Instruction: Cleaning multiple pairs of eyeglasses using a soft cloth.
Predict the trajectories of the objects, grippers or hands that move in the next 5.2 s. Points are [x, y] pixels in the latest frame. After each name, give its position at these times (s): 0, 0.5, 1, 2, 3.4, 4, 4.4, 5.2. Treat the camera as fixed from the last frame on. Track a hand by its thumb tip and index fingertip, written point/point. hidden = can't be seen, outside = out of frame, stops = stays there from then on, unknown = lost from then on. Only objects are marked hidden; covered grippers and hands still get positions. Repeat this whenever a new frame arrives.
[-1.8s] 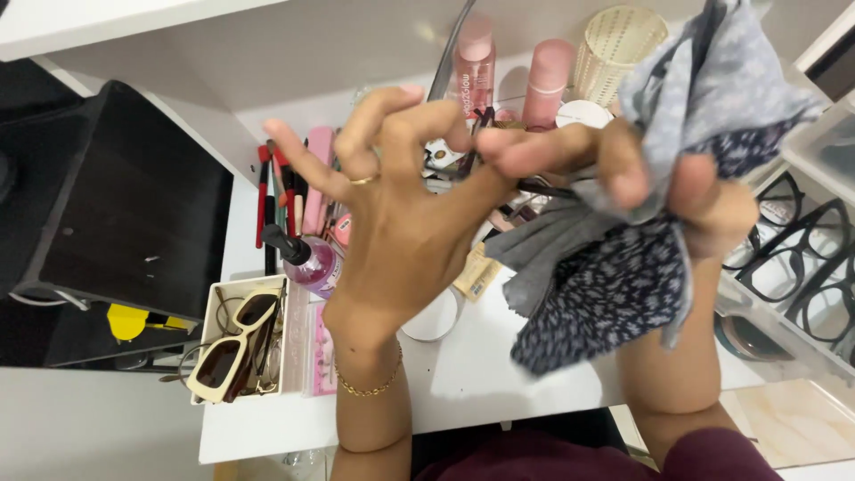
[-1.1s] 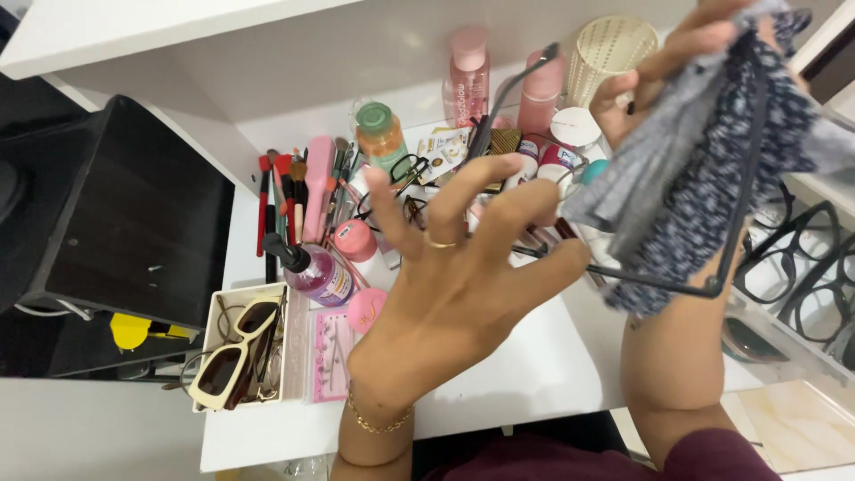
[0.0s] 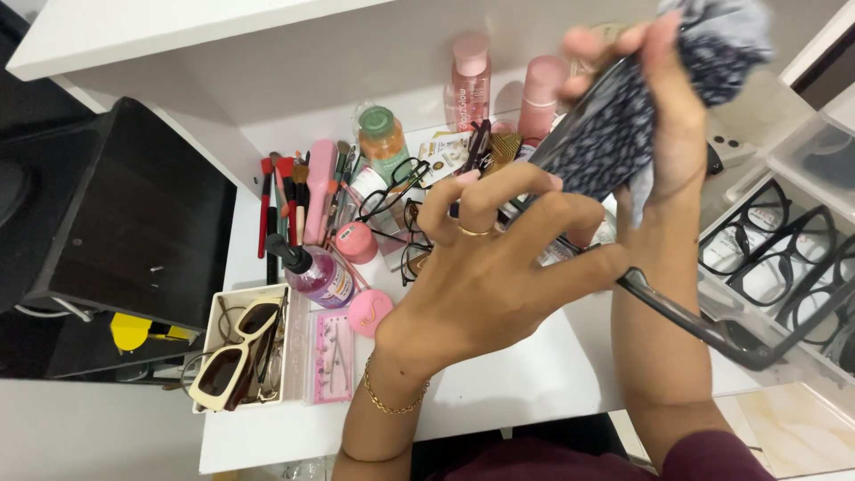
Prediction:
gray-framed eyeglasses: [625, 278] [621, 271] [614, 269] [618, 245] [475, 133] [430, 111] [414, 121] [510, 149]
navy and gray floral cloth: [635, 120] [615, 109] [595, 100] [550, 116] [575, 152] [466, 175] [461, 192] [506, 154]
left hand: [583, 249]/[619, 260] [560, 234]/[613, 267] [561, 234]/[603, 257] [578, 235]/[603, 244] [472, 149]/[457, 138] [435, 128]/[423, 119] [420, 129]/[409, 130] [514, 165]/[497, 156]
right hand: [678, 25]/[629, 49] [713, 25]/[587, 49] [565, 83]/[528, 119] [668, 32]/[488, 44] [583, 90]/[578, 79] [465, 205]/[456, 138] [440, 229]/[451, 162] [524, 133]/[501, 132]

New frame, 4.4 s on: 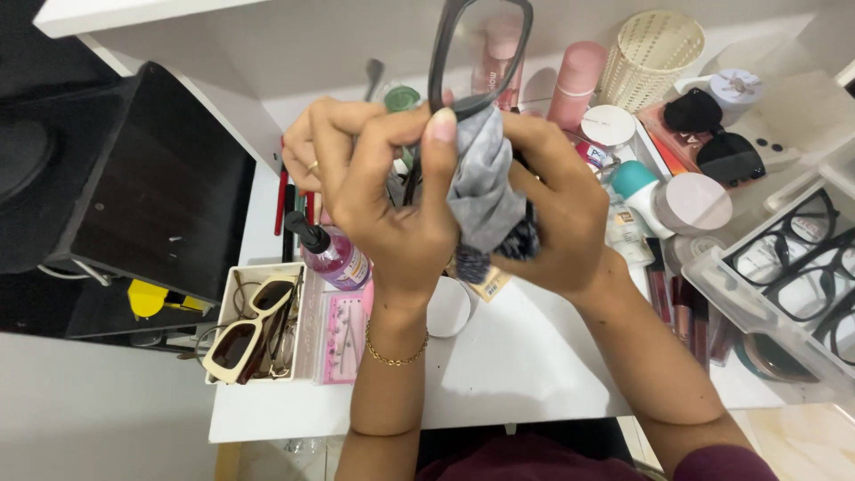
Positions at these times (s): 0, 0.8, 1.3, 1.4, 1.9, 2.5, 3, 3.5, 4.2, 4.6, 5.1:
gray-framed eyeglasses: [448, 110] [547, 144] [491, 135] [501, 119] [566, 134] [528, 95] [569, 157] [548, 187] [539, 189] [511, 186] [533, 192]
navy and gray floral cloth: [488, 187] [537, 150] [506, 201] [517, 196] [541, 157] [536, 187] [649, 176] [577, 242] [577, 260] [525, 266] [550, 257]
left hand: [453, 118]/[441, 118] [551, 161]/[533, 151] [484, 156]/[483, 149] [494, 147]/[496, 126] [570, 144]/[552, 128] [521, 114]/[511, 109] [558, 170]/[537, 165] [535, 199]/[514, 194] [524, 204]/[512, 188] [496, 195]/[483, 181] [519, 202]/[510, 186]
right hand: [463, 224]/[481, 154] [558, 128]/[533, 126] [501, 171]/[500, 165] [522, 146]/[510, 147] [581, 94]/[555, 111] [545, 123]/[554, 101] [668, 69]/[634, 70] [585, 174]/[590, 168] [622, 186]/[638, 211] [587, 200]/[588, 197] [600, 206]/[595, 217]

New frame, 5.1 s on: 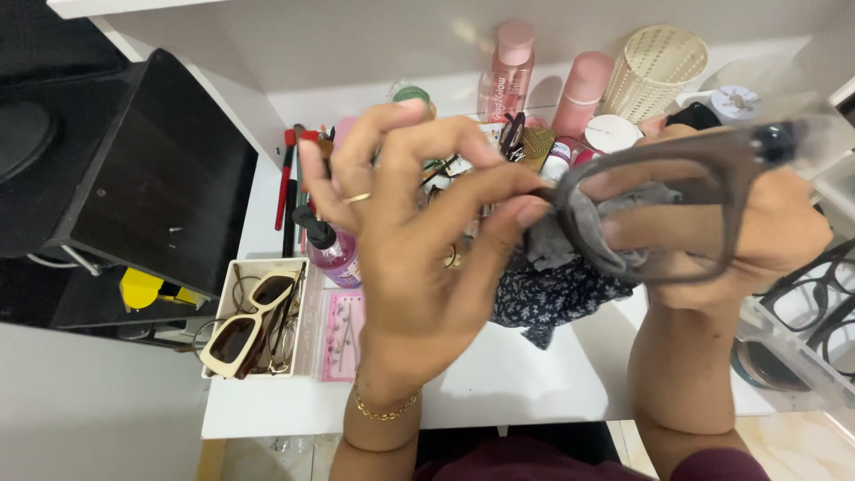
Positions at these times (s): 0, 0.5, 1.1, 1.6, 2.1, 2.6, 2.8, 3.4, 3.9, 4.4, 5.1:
gray-framed eyeglasses: [558, 195] [543, 169] [537, 167] [573, 171] [611, 160] [605, 154] [595, 145] [525, 121] [536, 131] [543, 132] [549, 140]
navy and gray floral cloth: [568, 261] [540, 265] [550, 282] [568, 287] [695, 163] [652, 189] [656, 169] [581, 141] [577, 174] [586, 144] [597, 151]
left hand: [543, 204]/[534, 188] [528, 182]/[516, 164] [521, 184]/[513, 164] [555, 194]/[541, 166] [601, 176]/[580, 159] [601, 172]/[579, 164] [596, 166]/[576, 164] [524, 133]/[518, 129] [540, 146]/[541, 144] [547, 145]/[535, 143] [548, 149]/[539, 150]
right hand: [622, 211]/[616, 222] [552, 204]/[534, 175] [548, 230]/[539, 207] [573, 228]/[556, 204] [773, 189]/[674, 117] [702, 136]/[672, 92] [785, 89]/[675, 102] [528, 138]/[577, 58] [549, 170]/[588, 97] [553, 146]/[587, 123] [575, 155]/[714, 156]

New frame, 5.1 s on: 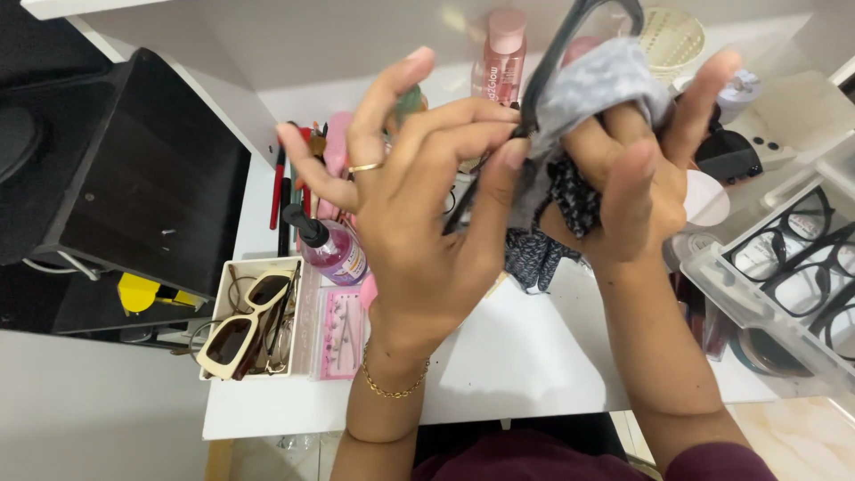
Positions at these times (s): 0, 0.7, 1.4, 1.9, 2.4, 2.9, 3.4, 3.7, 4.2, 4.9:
gray-framed eyeglasses: [524, 131] [524, 146] [485, 135] [495, 147] [501, 151] [485, 149] [480, 150] [484, 144] [493, 108] [489, 126]
navy and gray floral cloth: [574, 140] [572, 160] [540, 176] [544, 155] [529, 187] [518, 196] [524, 191] [511, 193] [491, 203] [561, 181]
left hand: [523, 141]/[515, 142] [523, 162]/[511, 167] [483, 151]/[473, 158] [501, 160]/[486, 172] [502, 166]/[491, 174] [484, 165]/[474, 172] [481, 168]/[468, 171] [486, 167]/[474, 165] [470, 163]/[461, 167] [480, 136]/[472, 142]
right hand: [557, 146]/[685, 142] [572, 131]/[675, 102] [546, 155]/[606, 133] [554, 138]/[589, 89] [527, 184]/[568, 146] [534, 164]/[563, 152] [530, 163]/[576, 146] [518, 179]/[544, 151] [500, 187]/[515, 141] [596, 150]/[680, 77]

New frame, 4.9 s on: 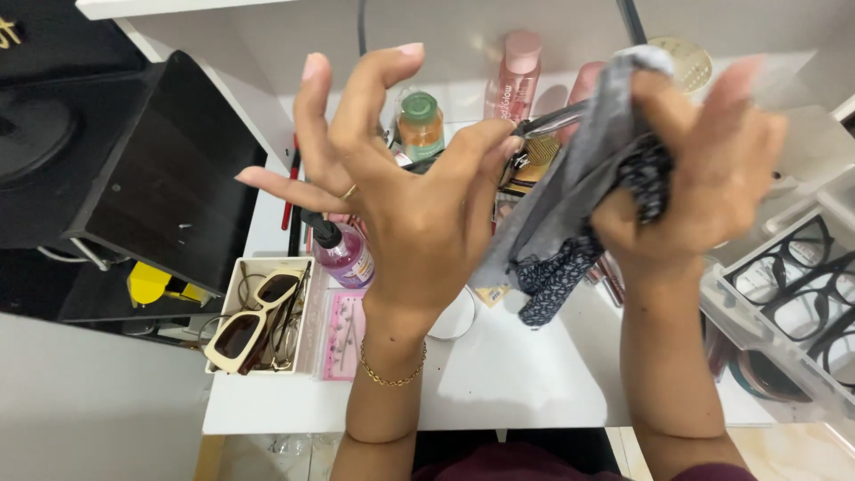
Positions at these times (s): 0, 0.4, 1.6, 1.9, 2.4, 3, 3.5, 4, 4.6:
gray-framed eyeglasses: [524, 130] [522, 127] [506, 148] [536, 160] [556, 156] [566, 146] [572, 158] [579, 172] [557, 167]
navy and gray floral cloth: [588, 187] [580, 181] [537, 188] [595, 198] [611, 183] [613, 197] [624, 177] [615, 183] [660, 184]
left hand: [515, 138]/[507, 144] [510, 133]/[507, 133] [493, 165]/[484, 164] [524, 173]/[517, 175] [542, 170]/[530, 173] [553, 161]/[538, 172] [568, 174]/[552, 177] [577, 195]/[558, 194] [553, 182]/[537, 173]
right hand: [622, 160]/[713, 91] [589, 148]/[690, 89] [503, 184]/[553, 157] [567, 166]/[810, 132] [629, 131]/[762, 63] [642, 138]/[659, 68] [660, 119]/[702, 36] [657, 126]/[640, 81] [725, 39]/[628, 52]

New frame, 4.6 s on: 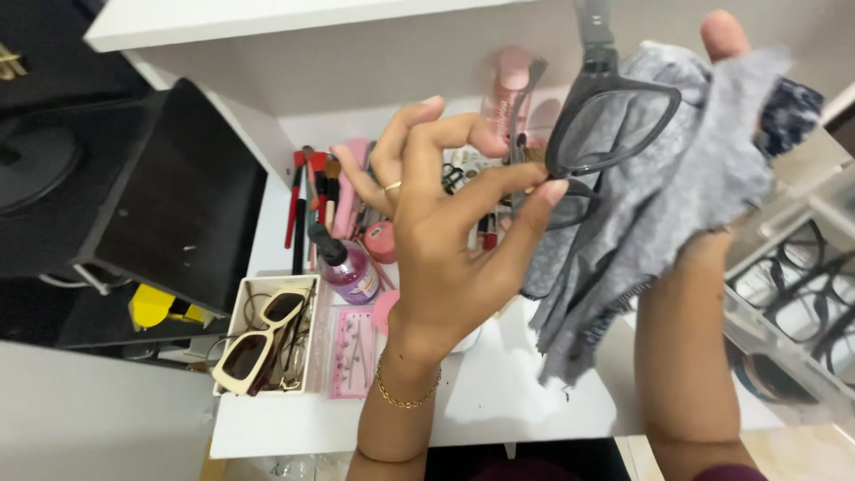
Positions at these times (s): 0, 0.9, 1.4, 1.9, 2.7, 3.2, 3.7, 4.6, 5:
gray-framed eyeglasses: [561, 174] [548, 152] [524, 129] [548, 151] [605, 217] [604, 241] [572, 247] [592, 275] [546, 199]
navy and gray floral cloth: [661, 187] [561, 232] [550, 219] [588, 198] [570, 168] [663, 122] [540, 255] [609, 125] [675, 169]
left hand: [558, 189]/[542, 181] [549, 177]/[538, 170] [520, 144]/[506, 136] [551, 167]/[527, 162] [595, 217]/[595, 199] [596, 245]/[592, 226] [553, 228]/[568, 228] [576, 276]/[585, 265] [522, 197]/[541, 186]
right hand: [718, 45]/[624, 60] [547, 165]/[548, 131] [606, 164]/[549, 96] [622, 138]/[598, 135] [576, 121]/[572, 52] [664, 79]/[691, 45] [524, 192]/[497, 96] [646, 65]/[681, 21] [804, 120]/[725, 58]

